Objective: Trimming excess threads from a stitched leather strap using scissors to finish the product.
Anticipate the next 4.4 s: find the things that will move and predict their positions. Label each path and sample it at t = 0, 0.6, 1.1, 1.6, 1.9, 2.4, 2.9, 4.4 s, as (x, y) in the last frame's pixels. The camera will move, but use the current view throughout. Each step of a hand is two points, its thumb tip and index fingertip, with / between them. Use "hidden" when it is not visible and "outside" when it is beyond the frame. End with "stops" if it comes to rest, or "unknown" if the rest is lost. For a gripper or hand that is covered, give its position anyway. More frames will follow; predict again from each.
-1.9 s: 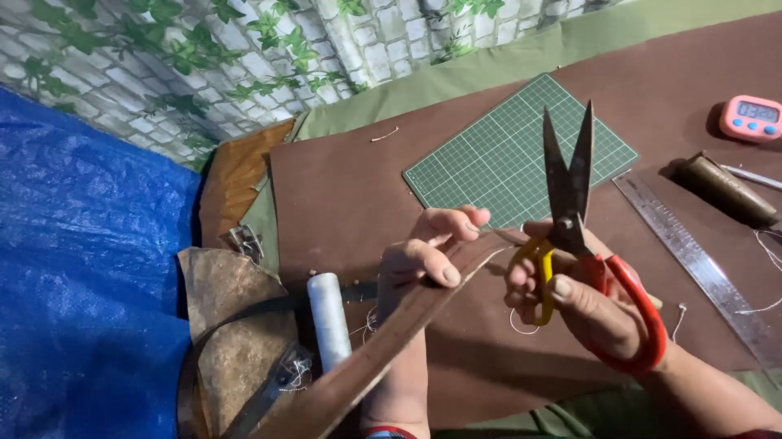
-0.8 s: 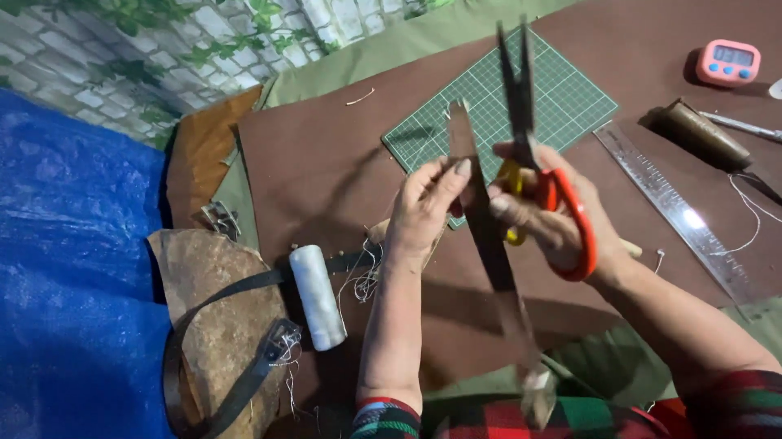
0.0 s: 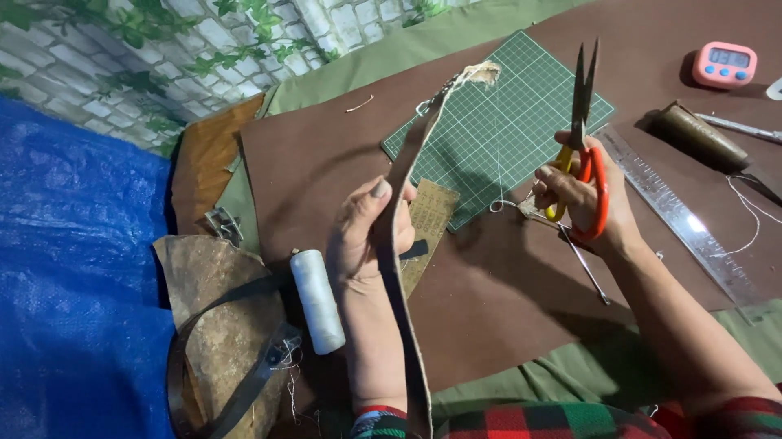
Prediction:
scissors with orange and yellow handles: (578, 139) (546, 101) (597, 88) (592, 112) (528, 208) (501, 228) stops
stitched brown leather strap: (387, 244) (388, 247) (383, 226) (407, 154) stops
left hand: (385, 186)/(415, 193) (394, 193)/(418, 201) (364, 172)/(396, 168) (421, 178)/(420, 184) (437, 184)/(437, 173) (430, 184)/(427, 152) (428, 179)/(420, 146) (432, 174)/(426, 144)
right hand: (542, 169)/(556, 138) (504, 131)/(527, 96) (556, 144)/(563, 82) (557, 149)/(589, 92) (518, 243)/(516, 186) (496, 282)/(491, 206) (485, 288)/(487, 202) (488, 276)/(494, 218)

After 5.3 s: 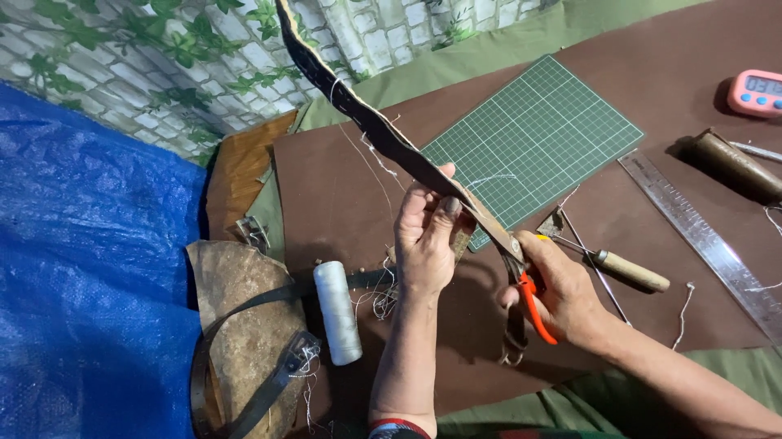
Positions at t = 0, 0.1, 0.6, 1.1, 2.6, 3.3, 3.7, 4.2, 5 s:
scissors with orange and yellow handles: (513, 252) (516, 250) (516, 249) (518, 251) (526, 253) (531, 253) (532, 261) stops
stitched brown leather strap: (428, 174) (434, 174) (438, 172) (443, 172) (470, 182) (483, 204) (472, 187) stops
left hand: (451, 198)/(447, 170) (460, 198)/(458, 170) (465, 200)/(461, 169) (466, 197)/(464, 177) (475, 204)/(475, 199) (482, 205)/(472, 199) (482, 207)/(468, 206) (483, 205)/(471, 202) (484, 205)/(474, 208)
right hand: (497, 297)/(510, 238) (499, 300)/(514, 237) (501, 289)/(513, 241) (502, 283)/(515, 239) (513, 286)/(514, 238) (558, 273)/(493, 271) (528, 297)/(508, 233) (556, 296)/(507, 246) (532, 294)/(513, 236)

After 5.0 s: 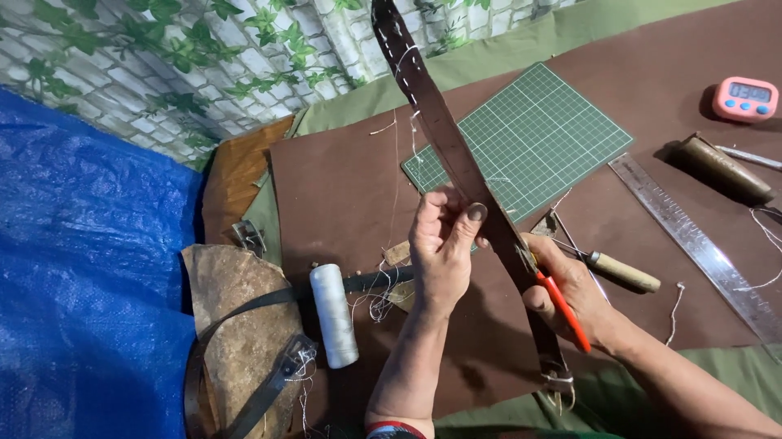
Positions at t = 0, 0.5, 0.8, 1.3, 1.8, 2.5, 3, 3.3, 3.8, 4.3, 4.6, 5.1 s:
scissors with orange and yellow handles: (528, 260) (528, 262) (530, 262) (531, 255) (531, 257) (537, 256) (531, 259) (531, 264) (534, 267) (533, 269) (538, 267) (573, 227)
stitched brown leather strap: (469, 185) (468, 186) (469, 186) (477, 184) (482, 188) (491, 190) (483, 203) (473, 200) (475, 200) (473, 201) (480, 202) (485, 202)
left hand: (478, 207)/(469, 210) (481, 208)/(471, 204) (481, 206)/(468, 205) (488, 204)/(476, 204) (492, 206)/(482, 205) (499, 208)/(486, 207) (479, 205)/(474, 213) (477, 203)/(472, 212) (483, 206)/(478, 216) (479, 212)/(475, 217) (489, 214)/(475, 226) (497, 219)/(483, 230)
right hand: (525, 294)/(507, 238) (516, 290)/(501, 236) (520, 295)/(502, 243) (516, 278)/(499, 234) (514, 278)/(501, 242) (531, 273)/(506, 252) (530, 286)/(505, 252) (539, 297)/(505, 258) (540, 289)/(507, 266) (538, 296)/(502, 265) (549, 292)/(514, 283) (556, 266)/(543, 213)

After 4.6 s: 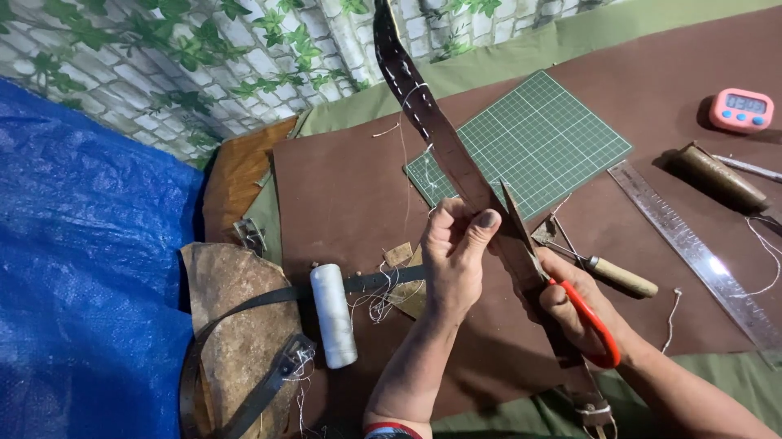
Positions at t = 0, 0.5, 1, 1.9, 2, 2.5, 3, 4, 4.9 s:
scissors with orange and yellow handles: (540, 268) (575, 229) (567, 228) (512, 269) (514, 267) (516, 267) (516, 261) (518, 257) (522, 256)
stitched brown leather strap: (484, 204) (490, 204) (492, 210) (469, 267) (468, 266) (469, 267) (468, 266) (478, 271) (483, 277)
left hand: (493, 215)/(479, 227) (501, 220)/(486, 231) (468, 207)/(492, 215) (452, 260)/(452, 239) (452, 259)/(450, 236) (449, 256)/(447, 233) (448, 252)/(446, 230) (454, 255)/(443, 228) (461, 260)/(450, 228)
right hand: (552, 293)/(516, 284) (559, 268)/(546, 216) (524, 273)/(533, 223) (484, 306)/(491, 267) (488, 307)/(495, 267) (490, 302)/(499, 263) (492, 298)/(498, 258) (497, 290)/(501, 251) (494, 291)/(498, 254)

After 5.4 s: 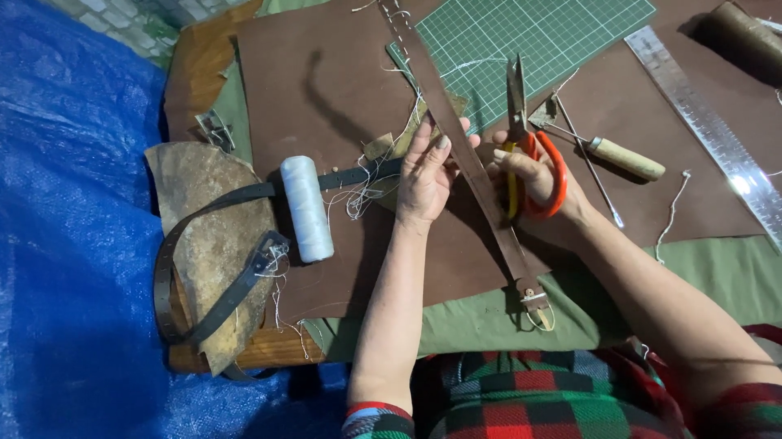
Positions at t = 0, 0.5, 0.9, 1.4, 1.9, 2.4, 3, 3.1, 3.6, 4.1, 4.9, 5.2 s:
scissors with orange and yellow handles: (518, 129) (519, 126) (509, 47) (505, 79) (521, 89) (519, 100) (685, 26) (708, 29) (535, 107) (512, 127) (492, 163) (488, 172)
stitched brown leather strap: (467, 159) (465, 160) (495, 115) (486, 154) (518, 177) (511, 213) (493, 47) (485, 41) (444, 92) (444, 104) (421, 74) (417, 72)
left hand: (444, 142)/(431, 109) (441, 133)/(425, 100) (465, 56)/(455, 16) (467, 71)/(445, 53) (441, 68)/(452, 57) (454, 163)/(451, 169) (402, 101)/(430, 101) (402, 106)/(430, 104) (474, 120)/(465, 113) (435, 116)/(431, 111) (428, 93)/(412, 73) (429, 99)/(415, 80)
right hand: (489, 154)/(492, 134) (485, 163)/(492, 132) (490, 93)/(476, 77) (479, 104)/(480, 97) (507, 135)/(497, 103) (525, 158)/(501, 133) (638, 39)/(662, 7) (659, 40)/(688, 2) (500, 139)/(513, 105) (480, 169)/(491, 128) (469, 199)/(478, 146) (462, 212)/(477, 150)

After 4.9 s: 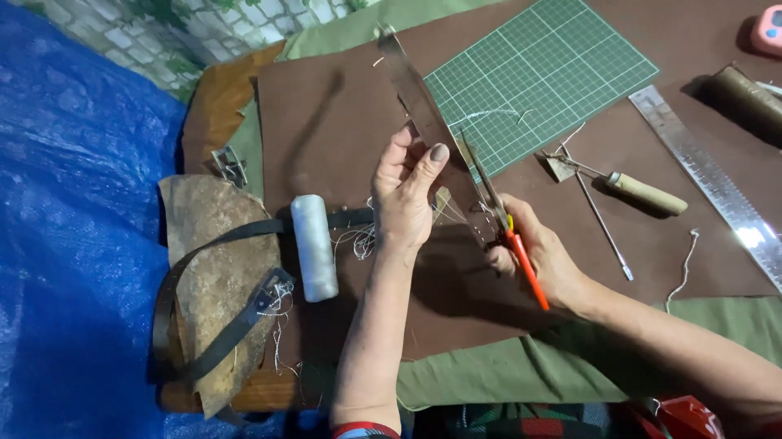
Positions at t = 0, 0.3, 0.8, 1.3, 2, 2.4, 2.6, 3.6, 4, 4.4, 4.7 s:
scissors with orange and yellow handles: (502, 217) (498, 225) (500, 231) (499, 232) (498, 233) (500, 234) (500, 235) (500, 232) stops
left hand: (440, 149)/(425, 129) (442, 157)/(428, 137) (447, 170)/(435, 152) (442, 170)/(429, 157) (451, 162)/(433, 149) (454, 167)/(437, 151) (454, 168)/(438, 153) (457, 170)/(440, 155) (455, 169)/(439, 156) (459, 167)/(445, 155) (461, 172)/(447, 160)
right hand: (478, 252)/(487, 199) (471, 265)/(486, 203) (477, 272)/(491, 212) (476, 258)/(488, 216) (499, 243)/(473, 227) (492, 249)/(474, 223) (488, 254)/(478, 228) (496, 245)/(478, 232) (490, 253)/(478, 239) (495, 243)/(477, 229) (496, 241)/(479, 232)

